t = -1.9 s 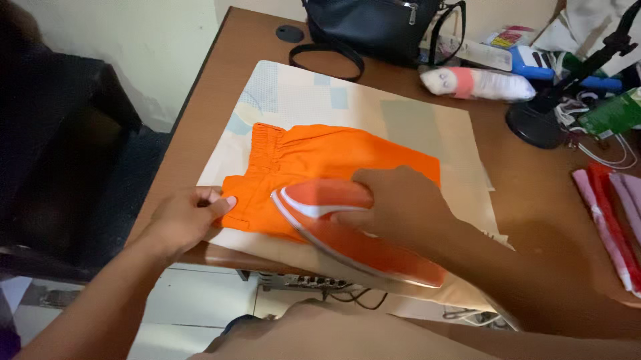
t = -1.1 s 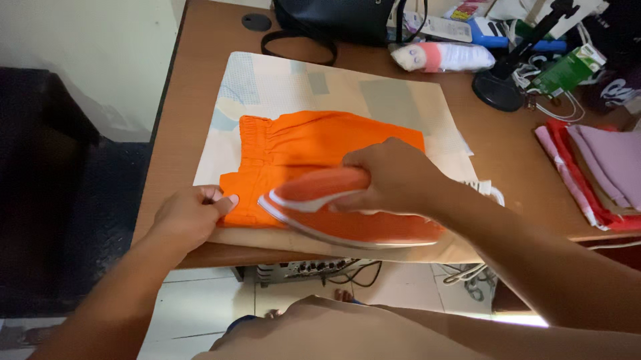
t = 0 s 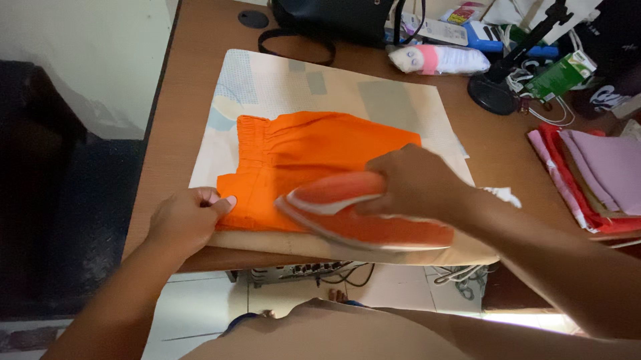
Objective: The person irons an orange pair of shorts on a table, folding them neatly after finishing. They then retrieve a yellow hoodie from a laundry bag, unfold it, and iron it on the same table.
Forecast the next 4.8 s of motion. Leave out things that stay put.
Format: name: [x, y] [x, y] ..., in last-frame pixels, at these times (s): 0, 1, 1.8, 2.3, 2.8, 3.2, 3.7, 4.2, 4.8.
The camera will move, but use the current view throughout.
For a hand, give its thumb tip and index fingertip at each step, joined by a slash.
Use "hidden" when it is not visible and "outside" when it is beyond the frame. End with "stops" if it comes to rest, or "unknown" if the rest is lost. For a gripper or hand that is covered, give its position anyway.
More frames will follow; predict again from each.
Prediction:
orange shorts: [316, 162] [316, 162] [316, 162] [316, 162] [316, 162] [316, 162] [356, 172] [366, 142] [386, 185]
orange and white iron: [366, 212] [395, 220] [386, 142] [400, 149] [426, 159] [412, 152] [445, 123] [478, 116] [478, 116]
left hand: [232, 200]/[217, 219] [223, 211]/[218, 220] [286, 230]/[265, 185] [281, 239]/[264, 187] [275, 243]/[264, 186] [256, 232]/[267, 184] [261, 199]/[262, 172] [284, 116]/[277, 97] [272, 120]/[257, 95]
right hand: [359, 213]/[378, 195] [410, 222]/[411, 197] [359, 135]/[374, 119] [378, 144]/[387, 127] [427, 156]/[421, 146] [390, 144]/[402, 132] [425, 105]/[447, 78] [433, 189]/[430, 173] [414, 137]/[413, 117]

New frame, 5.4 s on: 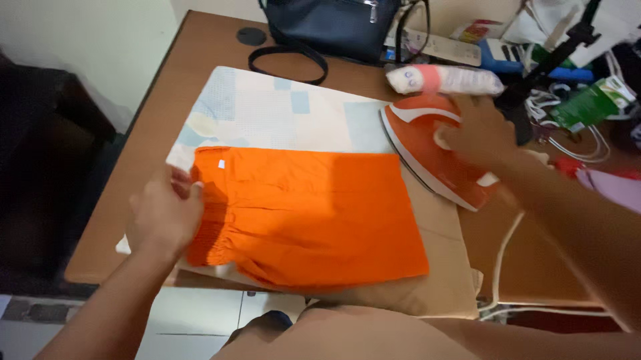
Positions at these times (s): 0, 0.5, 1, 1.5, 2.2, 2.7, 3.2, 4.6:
orange and white iron: [441, 150] [348, 148] [322, 174] [318, 174] [391, 170] [393, 236] [329, 236] [329, 252]
left hand: [202, 189]/[190, 185] [210, 242]/[202, 241] [206, 246]/[201, 242] [222, 198]/[205, 208] [211, 196]/[200, 198] [212, 196]/[201, 198] [213, 197]/[201, 209] [207, 227]/[192, 231]
right hand: [442, 132]/[450, 95] [333, 137]/[345, 129] [301, 165]/[318, 158] [294, 163]/[309, 149] [361, 153]/[384, 138] [391, 240]/[402, 219] [308, 239]/[337, 213] [309, 264]/[336, 237]

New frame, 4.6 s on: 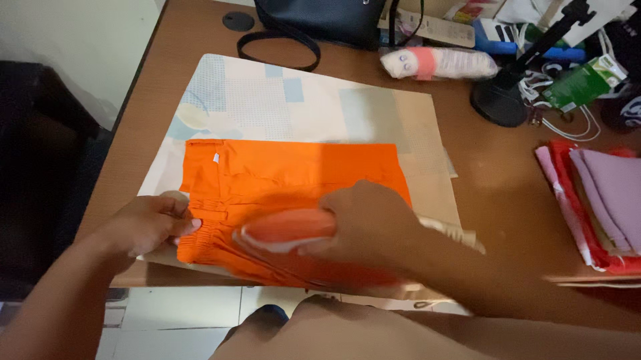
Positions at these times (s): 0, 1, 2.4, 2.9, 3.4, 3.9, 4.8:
orange shorts: [295, 195] [295, 195] [295, 195] [295, 195] [326, 207] [290, 202] [295, 202]
orange and white iron: [325, 248] [359, 235] [397, 169] [436, 168] [470, 179] [412, 200] [385, 165]
left hand: [199, 224]/[183, 230] [199, 220]/[190, 227] [198, 224]/[193, 229] [371, 236]/[364, 232] [390, 219]/[383, 225] [215, 226]/[218, 217] [259, 212]/[262, 223]
right hand: [306, 260]/[332, 231] [348, 242]/[365, 215] [373, 147]/[405, 139] [415, 140]/[457, 159] [458, 140]/[466, 158] [396, 164]/[385, 142] [359, 135]/[358, 122]

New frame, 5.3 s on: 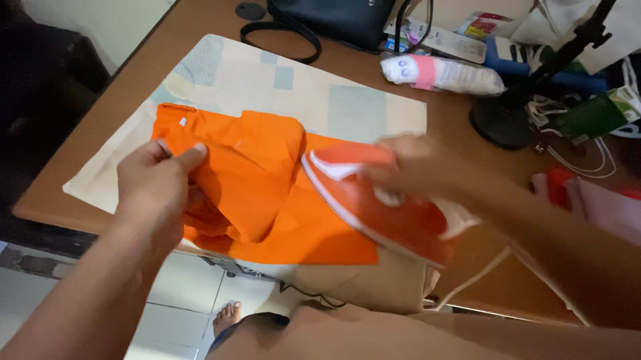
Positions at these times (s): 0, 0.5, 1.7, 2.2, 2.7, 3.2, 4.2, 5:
orange shorts: [260, 190] [267, 186] [241, 180] [233, 196] [264, 195] [264, 195] [201, 169] [248, 195]
orange and white iron: [381, 200] [338, 257] [399, 217] [388, 126] [406, 130] stops
left hand: [200, 145]/[203, 151] [252, 132]/[234, 147] [200, 163]/[209, 168] [293, 178]/[299, 166] [269, 164]/[255, 141] [191, 197]/[188, 171] [258, 88]/[270, 98] [224, 176]/[199, 168]
right hand: [364, 178]/[375, 177] [331, 259]/[326, 231] [366, 194]/[380, 185] [365, 99]/[383, 89] [337, 241]/[336, 199] [341, 269]/[343, 228] [333, 225]/[319, 205] [322, 223]/[346, 210]

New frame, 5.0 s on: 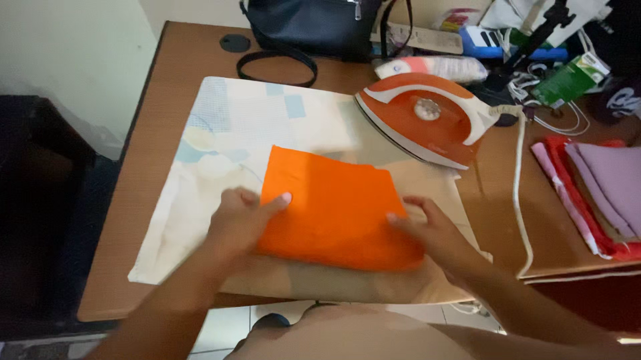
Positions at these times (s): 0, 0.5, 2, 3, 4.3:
orange and white iron: [426, 118] [426, 118] [334, 183] [319, 160] [325, 249]
left hand: [283, 201]/[251, 200] [316, 193]/[306, 163] [249, 231]/[237, 230] [239, 237]/[231, 237] [215, 169]/[219, 173]
right hand: [391, 217]/[399, 200] [342, 203]/[341, 164] [298, 167]/[329, 153] [274, 149]/[311, 130] [324, 256]/[333, 223]

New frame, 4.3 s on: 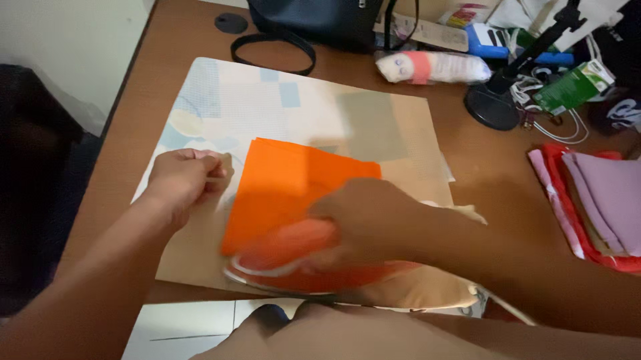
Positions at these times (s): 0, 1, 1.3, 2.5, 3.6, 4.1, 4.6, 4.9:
orange shorts: [298, 195] [320, 213] [294, 130] [385, 230] [385, 230] [391, 221] [416, 251] outside
orange and white iron: [316, 258] [427, 191] [436, 183] [343, 183] [351, 142] [375, 125] [444, 141] [459, 143]
left hand: [215, 159]/[219, 163] [288, 173]/[288, 183] [288, 80]/[274, 80] [176, 256]/[177, 246] [305, 227]/[295, 234] [315, 213]/[323, 236] [310, 213]/[317, 191] [288, 230]/[308, 190]
right hand: [313, 269]/[328, 233] [401, 160]/[435, 176] [409, 149]/[443, 167] [299, 181]/[318, 148] [316, 141]/[327, 112] [326, 107]/[366, 83] [408, 104]/[431, 63] [428, 193]/[393, 265]

